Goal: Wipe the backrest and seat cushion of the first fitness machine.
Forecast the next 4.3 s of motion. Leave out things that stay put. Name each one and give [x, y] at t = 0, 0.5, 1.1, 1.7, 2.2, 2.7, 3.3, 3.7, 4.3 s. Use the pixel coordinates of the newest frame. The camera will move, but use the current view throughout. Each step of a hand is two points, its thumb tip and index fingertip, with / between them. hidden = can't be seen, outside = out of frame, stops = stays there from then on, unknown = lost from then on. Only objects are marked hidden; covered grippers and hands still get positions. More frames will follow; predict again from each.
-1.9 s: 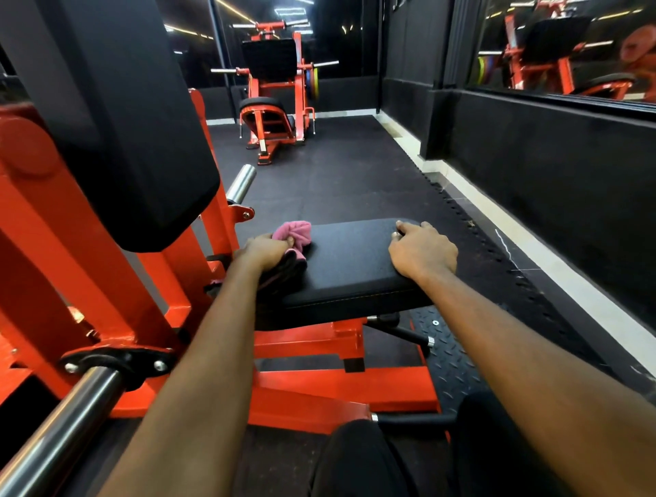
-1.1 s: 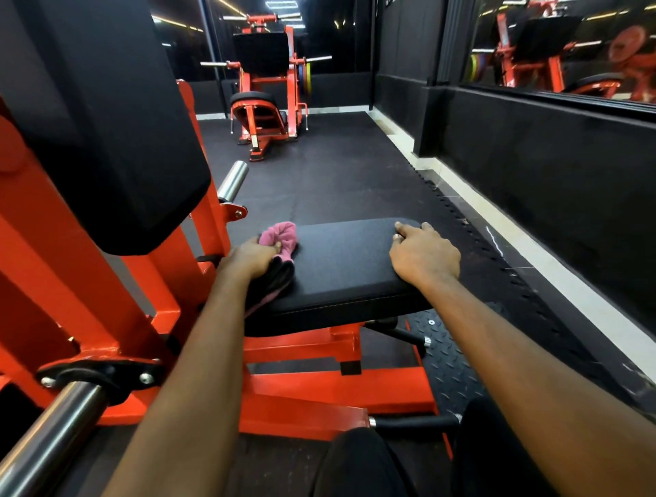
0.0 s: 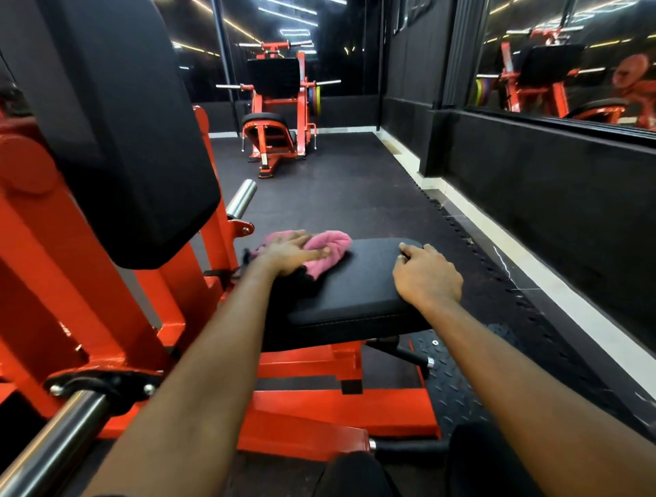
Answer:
pink and grey cleaning cloth: [308, 256] [277, 299] [302, 285] [299, 294] [336, 311] [390, 288] [402, 285] [413, 288] [412, 270]
left hand: [326, 251]/[312, 237] [284, 292]/[281, 272] [333, 284]/[326, 265] [350, 286]/[337, 275] [274, 262]/[285, 265] [241, 276]/[253, 282] [265, 279]/[265, 275] [265, 271]/[261, 272] [264, 273]/[261, 271]
right hand: [405, 255]/[404, 241] [404, 254]/[403, 243] [414, 256]/[409, 244] [424, 265]/[417, 245] [367, 255]/[367, 247] [377, 262]/[375, 258] [389, 266]/[387, 252] [429, 257]/[439, 251] [407, 243]/[424, 235]

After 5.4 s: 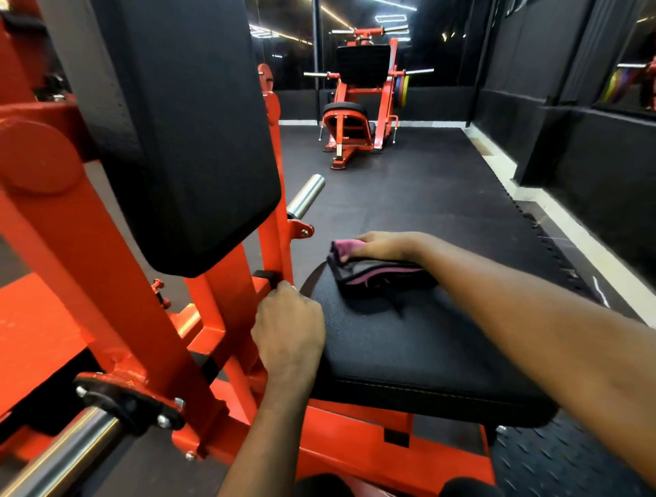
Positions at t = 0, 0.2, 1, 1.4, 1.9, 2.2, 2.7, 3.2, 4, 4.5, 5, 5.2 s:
pink and grey cleaning cloth: [374, 266] [411, 271] [321, 281] [308, 305] [317, 355] [315, 342] [337, 365] [469, 397] [532, 399] [531, 318] [479, 289] [414, 280]
left hand: [291, 296]/[292, 297] [294, 296]/[296, 297] [215, 310]/[225, 313] [183, 385]/[200, 386] [168, 379]/[187, 381] [180, 377]/[188, 380] [196, 363]/[201, 368] [278, 330]/[293, 327] [314, 309]/[300, 307] [315, 315]/[306, 310] [298, 312]/[296, 313] [267, 295]/[273, 297]
right hand: [342, 257]/[346, 256] [381, 260]/[388, 278] [275, 277]/[283, 282] [247, 332]/[262, 325] [226, 388]/[247, 367] [259, 384]/[263, 359] [286, 397]/[253, 358] [425, 436]/[409, 361] [547, 392]/[576, 342] [520, 277]/[507, 283] [431, 262]/[422, 255] [356, 273]/[357, 265]

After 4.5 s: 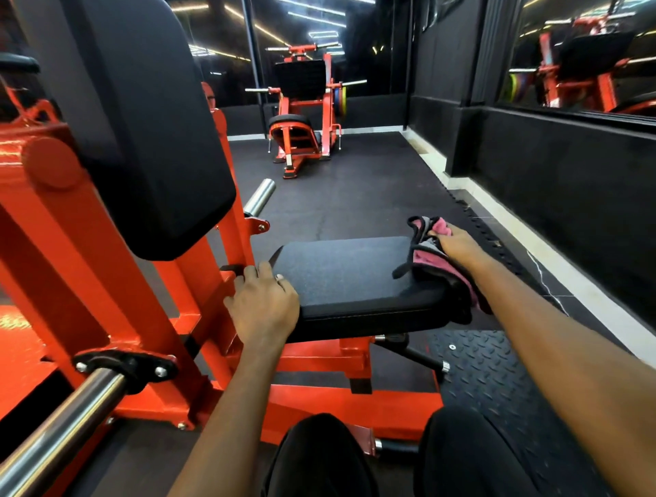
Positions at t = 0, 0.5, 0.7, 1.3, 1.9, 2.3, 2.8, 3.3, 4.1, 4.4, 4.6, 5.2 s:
pink and grey cleaning cloth: [439, 262] [401, 248] [351, 247] [349, 295] outside outside outside hidden hidden hidden hidden hidden
left hand: [276, 281]/[268, 280] [261, 280]/[260, 282] [234, 269]/[239, 272] [326, 259]/[314, 268] outside unknown
right hand: [426, 233]/[421, 241] [363, 232]/[358, 230] [305, 247]/[307, 243] [353, 252]/[371, 244] outside/[399, 6] outside outside unknown

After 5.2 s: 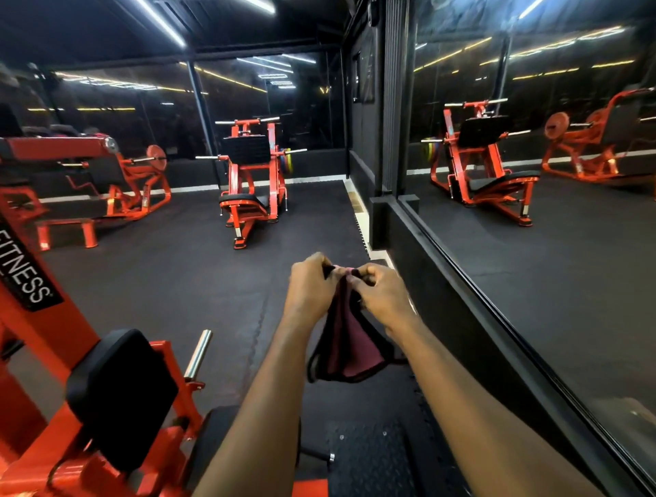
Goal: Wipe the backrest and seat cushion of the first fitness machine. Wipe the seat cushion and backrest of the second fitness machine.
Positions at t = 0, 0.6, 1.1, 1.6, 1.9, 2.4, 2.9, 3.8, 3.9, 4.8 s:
pink and grey cleaning cloth: [348, 333] [358, 290] [328, 216] [313, 200] [308, 185] [297, 173] [296, 161] [282, 157] [280, 158] [262, 168]
left hand: [339, 265]/[331, 275] [317, 261]/[335, 252] [316, 205]/[308, 204] [312, 185]/[307, 185] [296, 179]/[292, 182] [291, 165]/[287, 168] [288, 157]/[286, 157] [274, 154]/[274, 156] [272, 156]/[272, 157] [255, 170]/[254, 171]
right hand: [349, 277]/[349, 278] [351, 255]/[347, 254] [357, 202]/[350, 202] [315, 183]/[317, 185] [313, 176]/[314, 180] [301, 162]/[303, 165] [299, 155]/[299, 157] [282, 151]/[282, 152] [279, 152]/[280, 153] [258, 165]/[259, 167]

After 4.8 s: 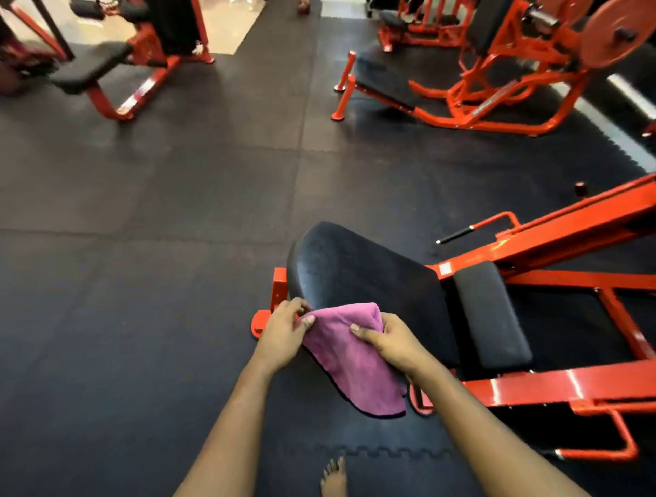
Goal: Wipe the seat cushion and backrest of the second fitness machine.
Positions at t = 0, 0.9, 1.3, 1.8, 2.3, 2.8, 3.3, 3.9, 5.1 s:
pink and grey cleaning cloth: [356, 355] [327, 297] [331, 303] [336, 311] [320, 279] [315, 269] [319, 247] [330, 234] [321, 285]
left hand: [310, 318]/[309, 312] [285, 327]/[288, 318] [303, 331]/[304, 318] [311, 330]/[311, 317] [301, 333]/[302, 318] [298, 314]/[295, 302] [298, 278]/[294, 282] [298, 278]/[296, 282] [282, 296]/[289, 297]
right hand: [354, 327]/[354, 329] [325, 329]/[309, 307] [325, 322]/[313, 305] [330, 332]/[316, 315] [305, 289]/[296, 273] [305, 278]/[293, 263] [304, 249]/[297, 241] [319, 234]/[315, 228] [320, 300]/[299, 288]

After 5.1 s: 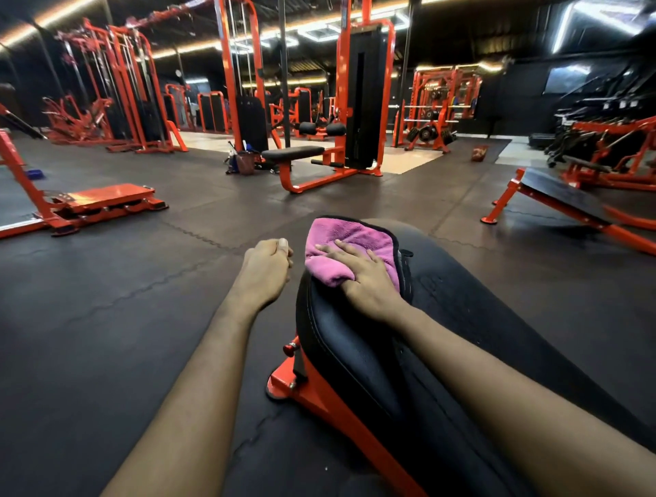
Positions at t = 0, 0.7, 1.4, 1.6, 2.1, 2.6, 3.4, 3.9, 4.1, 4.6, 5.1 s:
pink and grey cleaning cloth: [355, 258] [370, 315] [429, 243] [439, 250] [379, 238] [381, 307] [463, 253] [456, 252] [453, 253] [413, 290] [391, 352]
left hand: [280, 240]/[293, 257] [291, 245]/[303, 258] [311, 248]/[316, 256] [311, 248]/[317, 255] [306, 240]/[320, 259] [305, 245]/[317, 264] [307, 251]/[304, 260] [307, 250]/[304, 259] [307, 249]/[304, 259] [320, 248]/[316, 253] [319, 253]/[318, 254]
right hand: [341, 282]/[316, 251] [331, 340]/[318, 284] [402, 239]/[405, 225] [433, 242]/[426, 234] [346, 248]/[338, 229] [349, 341]/[326, 291] [450, 262]/[439, 246] [434, 245]/[445, 236] [428, 259]/[437, 242] [378, 307]/[385, 274] [346, 383]/[343, 335]

